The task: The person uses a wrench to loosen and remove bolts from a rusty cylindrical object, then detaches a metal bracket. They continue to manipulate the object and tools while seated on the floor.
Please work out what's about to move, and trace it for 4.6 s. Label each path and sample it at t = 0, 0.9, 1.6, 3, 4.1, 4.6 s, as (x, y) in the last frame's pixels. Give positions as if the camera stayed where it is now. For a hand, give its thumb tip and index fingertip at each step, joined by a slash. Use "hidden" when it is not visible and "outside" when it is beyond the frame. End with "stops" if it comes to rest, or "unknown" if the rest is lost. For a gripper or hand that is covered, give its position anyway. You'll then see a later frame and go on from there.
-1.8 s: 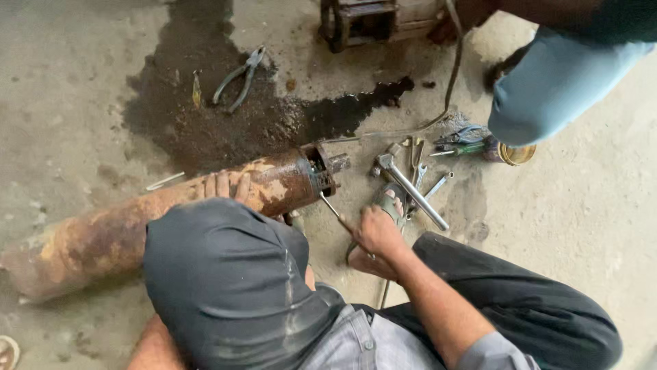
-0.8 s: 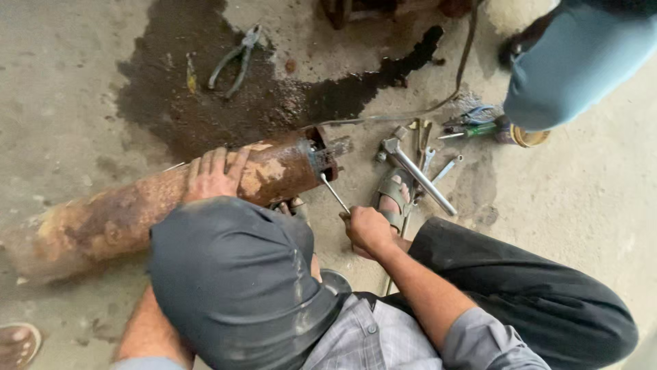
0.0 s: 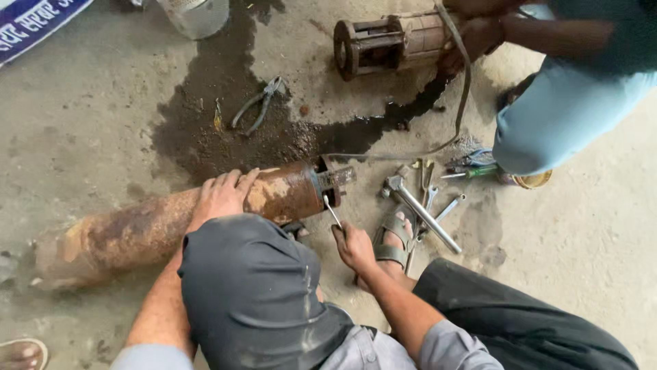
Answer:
left hand: (258, 217)/(255, 173) (266, 220)/(259, 166) (266, 227)/(258, 165) (266, 234)/(258, 167) stops
right hand: (334, 233)/(338, 233) (338, 220)/(344, 231) (344, 237)/(350, 231) (355, 226)/(359, 225) (327, 236)/(331, 226) (347, 219)/(353, 221)

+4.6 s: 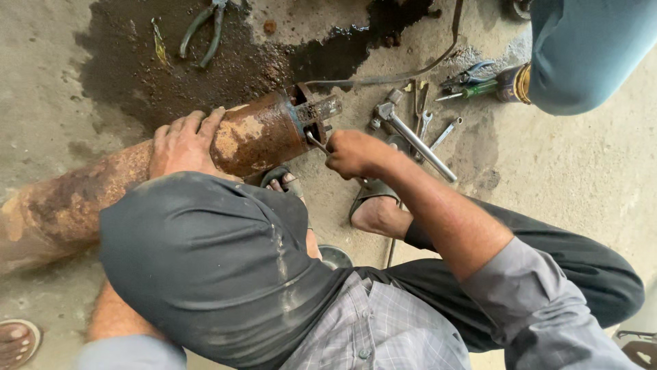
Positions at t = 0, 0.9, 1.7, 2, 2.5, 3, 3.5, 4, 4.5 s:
silver combination wrench: (333, 157) (333, 160) (324, 168) (324, 171) (338, 159) (327, 170) (340, 164) (326, 165) (343, 89)
left hand: (242, 187)/(218, 108) (238, 185)/(217, 107) (240, 187)/(217, 108) (240, 189)/(214, 107) (239, 188)/(216, 111) (242, 188)/(218, 107) (241, 185)/(217, 108) (240, 181)/(213, 107) (252, 185)/(227, 119)
right hand: (334, 160)/(342, 161) (328, 167)/(332, 162) (315, 169)/(320, 148) (317, 179)/(323, 154) (335, 169)/(332, 165) (319, 175)/(323, 152) (328, 169)/(340, 165) (321, 171)/(330, 166) (338, 106)/(338, 100)

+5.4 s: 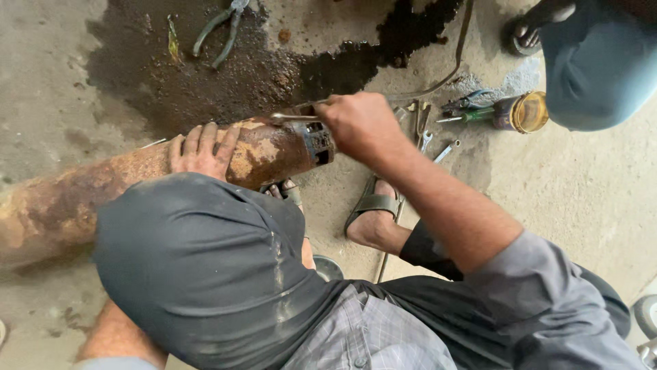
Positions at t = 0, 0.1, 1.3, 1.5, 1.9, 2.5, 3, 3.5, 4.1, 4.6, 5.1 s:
silver combination wrench: (323, 119) (349, 114) (341, 87) (333, 83) (320, 67) (346, 134) (338, 160) (354, 214) (340, 223) (333, 223) (330, 219)
rusty cylindrical pump motor: (149, 180) (153, 178) (156, 178) (154, 178) (153, 178) (155, 178) (151, 174) (164, 185) (161, 188) stops
left hand: (247, 181)/(232, 125) (247, 182)/(233, 124) (246, 177)/(233, 125) (246, 176)/(234, 125) (244, 173)/(233, 123) (240, 175)/(230, 121) (238, 170)/(221, 116) (294, 126)/(292, 118) (301, 133)/(287, 117) (301, 130)/(287, 126) (302, 131)/(284, 130)
right hand: (333, 113)/(330, 114) (358, 115)/(352, 113) (351, 62)/(352, 57) (341, 56)/(342, 52) (309, 14)/(316, 20) (351, 139)/(358, 137) (351, 174)/(359, 169) (356, 223)/(364, 216) (345, 238)/(348, 226) (336, 241)/(326, 233) (324, 228)/(331, 232)

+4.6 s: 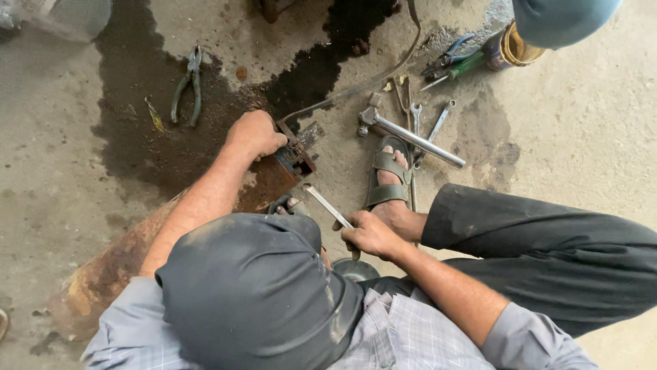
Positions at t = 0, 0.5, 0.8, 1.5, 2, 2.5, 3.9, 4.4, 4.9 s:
silver combination wrench: (339, 217) (334, 214) (334, 210) (330, 202) (332, 199) (335, 197) (332, 193) (341, 210) (337, 208)
left hand: (281, 141)/(268, 142) (283, 142)/(267, 146) (285, 145)/(267, 143) (286, 145)/(270, 142) (287, 148)/(271, 145) (293, 154)/(279, 158) (293, 152)/(277, 147) (290, 151)/(276, 148) (291, 151)/(276, 154)
right hand: (346, 233)/(337, 228) (329, 225)/(340, 226) (336, 226)/(339, 214) (332, 214)/(332, 210) (333, 206)/(341, 203) (332, 203)/(337, 194) (327, 196)/(333, 189) (333, 208)/(333, 186) (329, 204)/(332, 195)

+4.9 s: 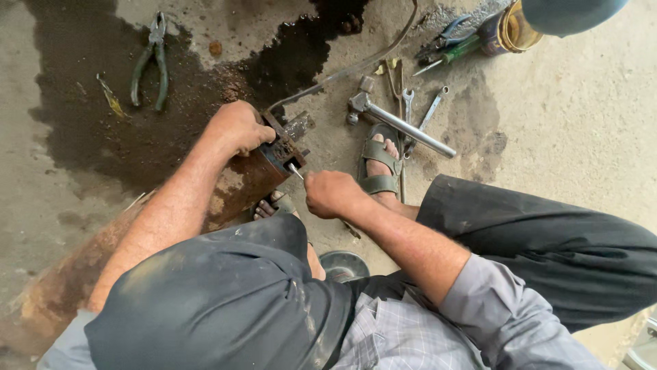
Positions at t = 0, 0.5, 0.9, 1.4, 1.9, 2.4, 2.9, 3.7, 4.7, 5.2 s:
silver combination wrench: (321, 197) (311, 185) (316, 200) (313, 195) (314, 201) (326, 202) (322, 205) (318, 207) (323, 200) (287, 64)
rusty cylindrical pump motor: (144, 236) (150, 236) (151, 233) (152, 235) (158, 235) (157, 235) (156, 232) (160, 231) (158, 230) (150, 231)
left hand: (271, 137)/(253, 139) (266, 140)/(256, 135) (268, 136)/(253, 134) (273, 142)/(259, 141) (268, 139)/(255, 134) (271, 141)/(260, 141) (273, 141)/(261, 143) (269, 143)/(258, 144) (265, 143)/(255, 141) (282, 171)/(243, 124)
right hand: (312, 194)/(316, 184) (306, 182)/(309, 175) (309, 190)/(314, 186) (306, 193)/(308, 181) (310, 199)/(315, 189) (321, 202)/(328, 198) (315, 208)/(327, 214) (314, 207)/(319, 198) (326, 208)/(327, 203) (271, 69)/(278, 80)

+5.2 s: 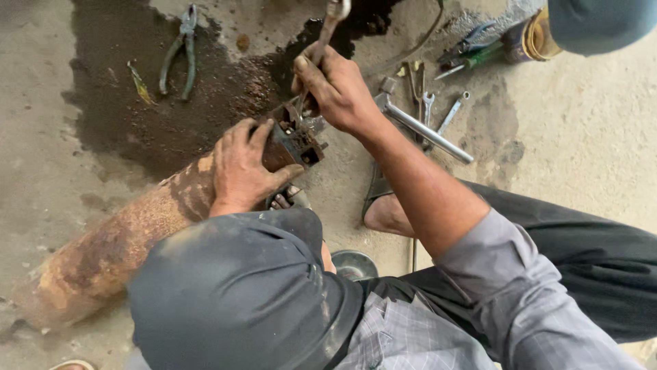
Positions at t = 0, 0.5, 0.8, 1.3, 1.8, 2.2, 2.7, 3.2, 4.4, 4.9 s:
silver combination wrench: (315, 62) (251, 69) (299, 162) (272, 64) (307, 161) (276, 61) (317, 122) (314, 109) (292, 86) (288, 56)
rusty cylindrical pump motor: (169, 218) (164, 219) (160, 223) stops
left hand: (299, 168)/(264, 119) (306, 176)/(267, 124) (307, 179)/(268, 125) (305, 173)/(267, 121) (307, 179)/(269, 126) (304, 177)/(269, 125) (305, 175)/(272, 125) (303, 178)/(271, 126) stops
right hand: (300, 66)/(304, 78) (232, 70)/(252, 83) (273, 150)/(280, 141) (253, 54)/(268, 79) (288, 155)/(291, 145) (257, 48)/(269, 73) (308, 130)/(291, 131) (282, 117)/(285, 114) (280, 114)/(287, 114) (280, 61)/(283, 79)

